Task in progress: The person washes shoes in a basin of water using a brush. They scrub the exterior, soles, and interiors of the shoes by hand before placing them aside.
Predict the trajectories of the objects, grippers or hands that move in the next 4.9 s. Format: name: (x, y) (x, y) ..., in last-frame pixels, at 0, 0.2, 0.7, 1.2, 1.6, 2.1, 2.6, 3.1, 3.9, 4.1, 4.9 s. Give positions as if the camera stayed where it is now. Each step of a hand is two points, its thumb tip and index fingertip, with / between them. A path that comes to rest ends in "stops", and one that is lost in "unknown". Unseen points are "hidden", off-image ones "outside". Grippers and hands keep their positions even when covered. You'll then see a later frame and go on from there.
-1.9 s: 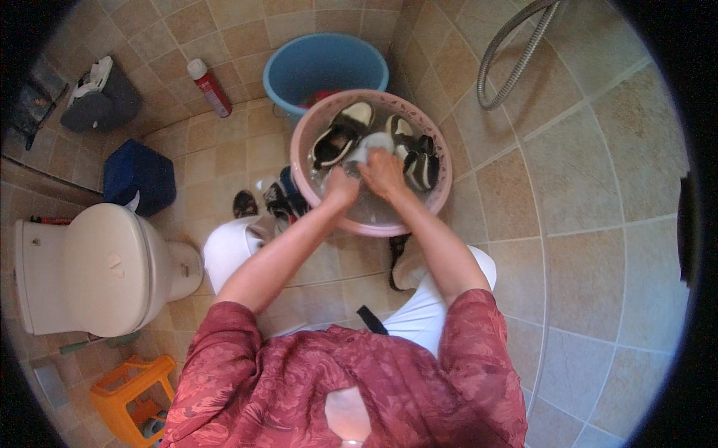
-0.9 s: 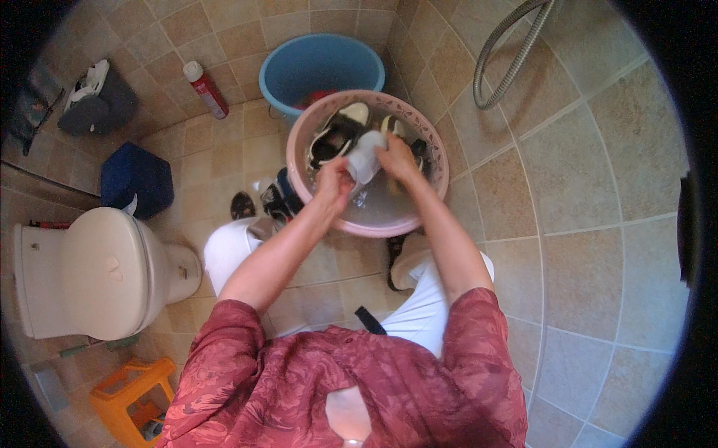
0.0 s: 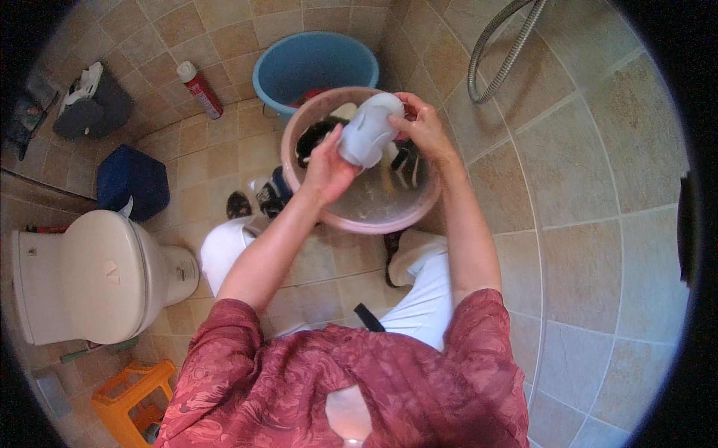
white shoe: (368, 132) (363, 129) (353, 118) (344, 129) (352, 138) (370, 130) (358, 147) (348, 154) (349, 169) (363, 156) (360, 145)
scrub brush with yellow bristles: hidden hidden hidden (370, 178) (378, 127) (350, 137) (380, 132) (360, 139) (384, 152) (389, 155) hidden
left hand: (338, 128)/(359, 126) (348, 126)/(358, 117) (334, 112)/(350, 106) (318, 117)/(342, 114) (327, 119)/(357, 118) (330, 125)/(358, 125) (327, 129)/(359, 129) (331, 135)/(358, 133) (344, 148)/(351, 150) (347, 144)/(359, 147) (325, 139)/(347, 137)
right hand: (389, 119)/(390, 97) (385, 115)/(386, 97) (356, 154)/(363, 143) (358, 161)/(357, 161) (382, 124)/(395, 112) (352, 144)/(370, 117) (370, 137)/(382, 114) (355, 153)/(365, 125) (365, 157)/(372, 136) (379, 137)/(389, 123) (352, 146)/(359, 123)

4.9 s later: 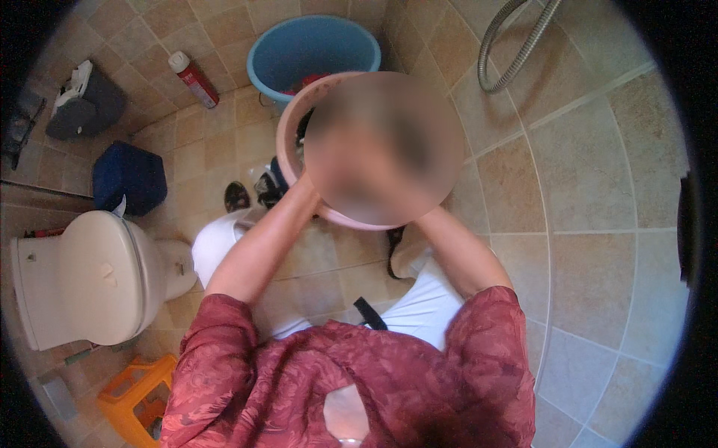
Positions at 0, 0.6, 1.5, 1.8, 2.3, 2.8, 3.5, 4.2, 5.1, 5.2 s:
white shoe: (363, 134) (360, 124) (349, 147) (323, 137) (328, 135) (329, 135) (334, 131) (323, 124) (317, 128) (326, 128)
scrub brush with yellow bristles: hidden hidden (410, 141) (355, 139) (370, 135) (372, 141) (412, 131) (348, 135) (348, 139) (376, 134)
left hand: (326, 127)/(350, 125) (338, 123)/(348, 123) (342, 139)/(342, 147) (348, 141)/(349, 145) (346, 142)/(349, 134) (345, 140)/(349, 130) (309, 112)/(327, 112) (313, 107)/(352, 125) (296, 107)/(331, 122) (299, 109)/(330, 123)
right hand: (355, 136)/(362, 110) (396, 108)/(422, 92) (404, 135)/(413, 117) (356, 126)/(376, 102) (357, 135)/(376, 111) (355, 138)/(373, 111) (406, 134)/(429, 121) (349, 130)/(367, 106) (346, 135)/(363, 107) (369, 124)/(387, 104)

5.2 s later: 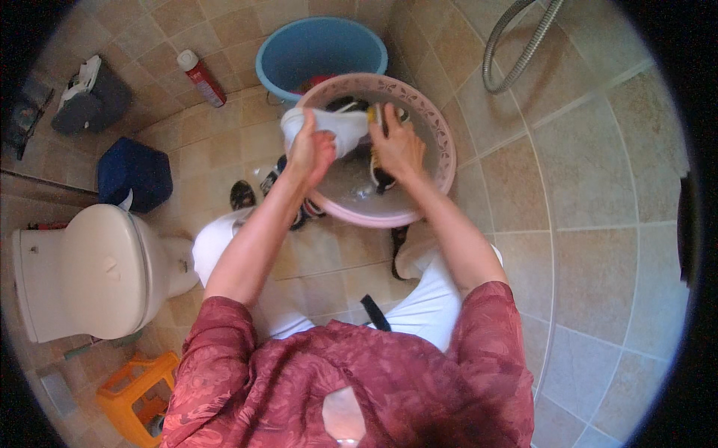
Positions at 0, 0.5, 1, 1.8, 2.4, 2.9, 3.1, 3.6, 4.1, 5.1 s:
white shoe: (330, 128) (328, 142) (336, 137) (325, 125) (323, 123) (314, 98) (335, 121) (327, 126) (319, 131) (328, 154)
scrub brush with yellow bristles: (378, 134) (408, 138) (385, 127) (351, 150) (361, 173) (325, 123) (355, 105) (324, 127) (359, 162) (363, 143)
left hand: (303, 109)/(333, 123) (322, 104)/(318, 122) (309, 99)/(326, 113) (292, 93)/(324, 107) (285, 88)/(314, 90) (297, 94)/(325, 94) (313, 101)/(332, 98) (309, 104)/(327, 98) (298, 99)/(314, 99) (315, 97)/(337, 94)
right hand: (372, 124)/(389, 105) (405, 148)/(421, 125) (374, 123)/(392, 99) (347, 165)/(353, 127) (357, 193)/(352, 168) (320, 116)/(345, 84) (344, 93)/(369, 74) (325, 114)/(350, 86) (361, 173)/(370, 150) (353, 134)/(358, 111)

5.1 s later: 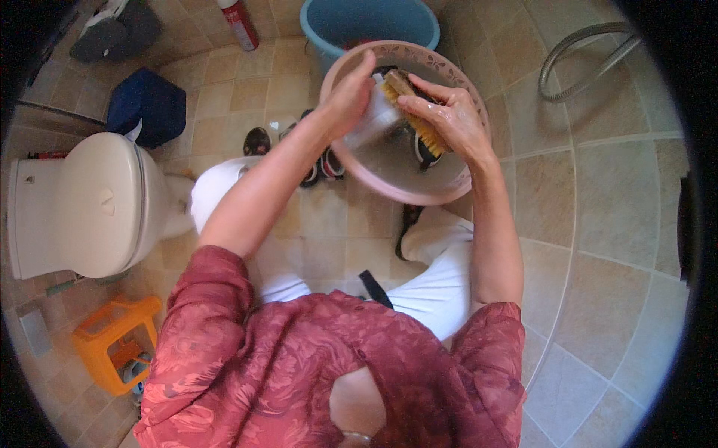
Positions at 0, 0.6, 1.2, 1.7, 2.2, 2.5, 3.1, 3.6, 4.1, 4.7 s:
white shoe: (375, 114) (361, 122) (356, 122) (361, 126) (365, 123) (364, 120) (357, 103) (352, 97) (352, 97) (350, 85)
scrub brush with yellow bristles: (414, 112) (392, 119) (399, 138) (398, 138) (404, 126) (401, 123) (390, 142) (381, 115) (382, 112) (386, 134)
left hand: (377, 52)/(396, 57) (364, 96)/(364, 104) (345, 82)/(351, 96) (361, 116)/(354, 125) (370, 121)/(369, 126) (369, 119)/(369, 117) (336, 82)/(345, 86) (340, 77)/(350, 79) (346, 77)/(357, 79) (319, 66)/(333, 66)
right hand: (408, 100)/(414, 80) (387, 106)/(396, 98) (390, 119)/(398, 115) (395, 151)/(401, 144) (394, 115)/(407, 103) (395, 110)/(407, 101) (384, 149)/(394, 141) (381, 106)/(402, 83) (391, 100)/(410, 76) (378, 145)/(400, 119)

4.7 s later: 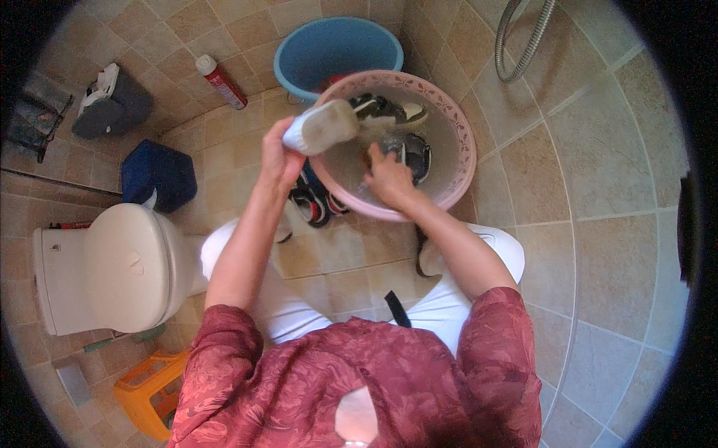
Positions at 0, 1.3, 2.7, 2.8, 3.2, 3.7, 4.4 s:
white shoe: (322, 128) (374, 130) (370, 132) (370, 131) (374, 123) (361, 107) (377, 124)
scrub brush with yellow bristles: (371, 162) (422, 111) (415, 103) (415, 100) (418, 98) (429, 119) (426, 120)
left hand: (290, 118)/(303, 114) (358, 176)/(352, 165) (334, 120)/(362, 121) (337, 118)/(360, 119) (340, 107)/(361, 103) (329, 88)/(358, 81) (339, 104)/(374, 106)
right hand: (366, 175)/(380, 145) (406, 102)/(401, 93) (398, 100)/(399, 84) (398, 100)/(399, 83) (405, 94)/(400, 81) (423, 99)/(434, 87) (414, 114)/(431, 101)

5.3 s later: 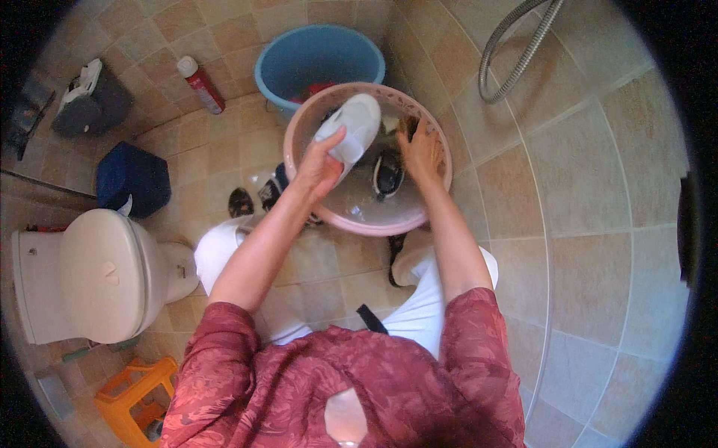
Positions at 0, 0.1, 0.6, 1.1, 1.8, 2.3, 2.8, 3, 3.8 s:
white shoe: (349, 132) (343, 132) (335, 125) (346, 133) (341, 124) (354, 135) (351, 130) (352, 130) (349, 138)
scrub brush with yellow bristles: (408, 134) (408, 138) (368, 128) (390, 136) (412, 144) (390, 124) (407, 134) (408, 140) (416, 147)
left hand: (344, 128)/(349, 118) (346, 134)/(344, 116) (346, 139)/(345, 114) (343, 128)/(353, 115) (323, 115)/(336, 105) (329, 117)/(352, 114) (310, 108)/(341, 106) (307, 109)/(340, 107) (363, 149)/(363, 145)
right hand: (401, 134)/(427, 116) (402, 142)/(424, 121) (363, 128)/(382, 102) (361, 135)/(378, 103) (403, 153)/(425, 132) (379, 118)/(404, 102) (398, 138)/(421, 123) (399, 147)/(423, 131) (409, 124)/(418, 123)

